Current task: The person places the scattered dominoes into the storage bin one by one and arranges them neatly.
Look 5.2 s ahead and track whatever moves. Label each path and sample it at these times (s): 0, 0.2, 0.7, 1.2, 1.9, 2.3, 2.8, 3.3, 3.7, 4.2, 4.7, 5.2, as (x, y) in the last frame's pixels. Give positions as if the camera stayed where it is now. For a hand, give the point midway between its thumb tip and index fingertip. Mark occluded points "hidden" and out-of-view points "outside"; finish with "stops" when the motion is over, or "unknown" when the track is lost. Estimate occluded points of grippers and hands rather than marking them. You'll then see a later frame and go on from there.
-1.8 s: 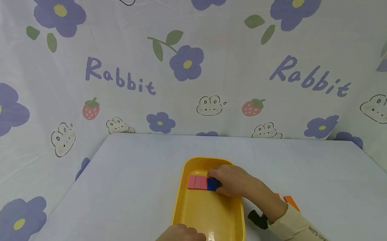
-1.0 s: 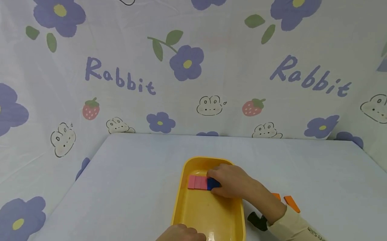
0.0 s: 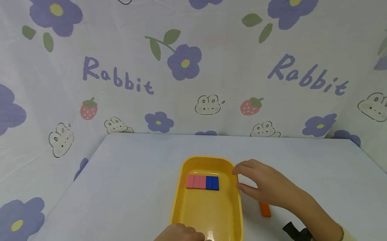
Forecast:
orange domino: (265, 210) (265, 210) (265, 210) (265, 210) (265, 210) (265, 210) (264, 207) (264, 207) (261, 201) (247, 194) (225, 194) (214, 196)
orange domino: (271, 194) (271, 194) (271, 196) (271, 198) (273, 205) (274, 207) (273, 207) (272, 207) (271, 206) (273, 211) stops
right hand: (235, 177) (245, 184) (261, 200) (264, 196) (263, 199) (263, 202) (260, 202) (258, 203) (255, 198) (243, 192) (226, 193) (216, 194)

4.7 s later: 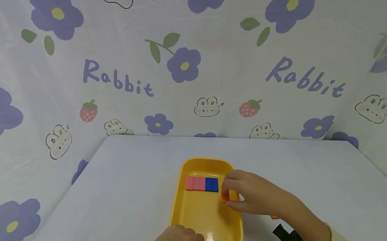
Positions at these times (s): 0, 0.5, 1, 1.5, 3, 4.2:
orange domino: (225, 195) (213, 197) (208, 201) (204, 203) (196, 203) (188, 196)
right hand: (225, 195) (215, 195) (210, 197) (206, 199) (206, 210) (202, 213)

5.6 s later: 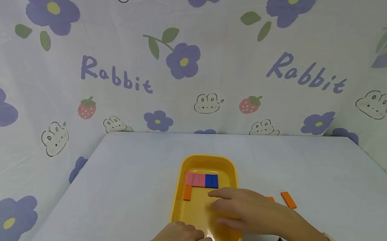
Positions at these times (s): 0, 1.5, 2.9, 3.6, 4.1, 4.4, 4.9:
orange domino: (271, 199) (271, 199) (272, 207) (261, 203) (252, 198) (244, 195) (229, 197)
right hand: (216, 207) (273, 211) (266, 204) (257, 201) (250, 197) (243, 195) (230, 197)

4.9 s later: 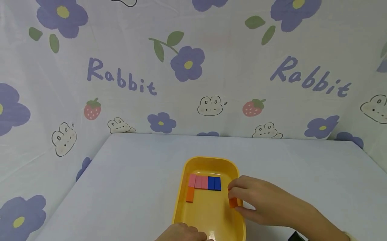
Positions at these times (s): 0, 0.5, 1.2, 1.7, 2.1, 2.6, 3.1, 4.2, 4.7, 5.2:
orange domino: (233, 199) (224, 202) (217, 206) (213, 208) (212, 208) (210, 206) (210, 203) (199, 198) (196, 195) (197, 194)
right hand: (233, 199) (225, 201) (218, 203) (214, 204) (212, 203) (211, 201) (215, 208) (210, 207) stops

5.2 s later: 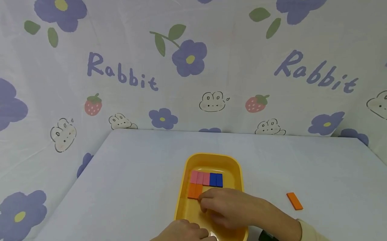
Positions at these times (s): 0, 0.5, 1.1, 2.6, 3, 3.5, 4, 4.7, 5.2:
orange domino: (294, 201) (294, 201) hidden (295, 202) (295, 201) (292, 198) (281, 196) (266, 189) (250, 189)
right hand: (210, 205) (214, 201) (239, 194) (287, 199) (286, 198) (283, 194) (276, 194) (263, 190) (248, 190)

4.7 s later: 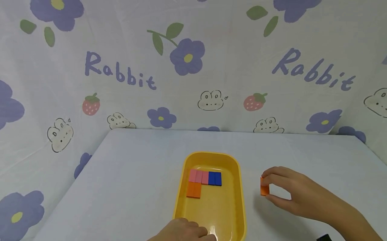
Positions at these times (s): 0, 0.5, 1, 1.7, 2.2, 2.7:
orange domino: (265, 187) (249, 187) (230, 191) (217, 198) (211, 200) (210, 198)
right hand: (262, 189) (247, 188) (231, 191) (217, 194) (213, 196) (215, 204)

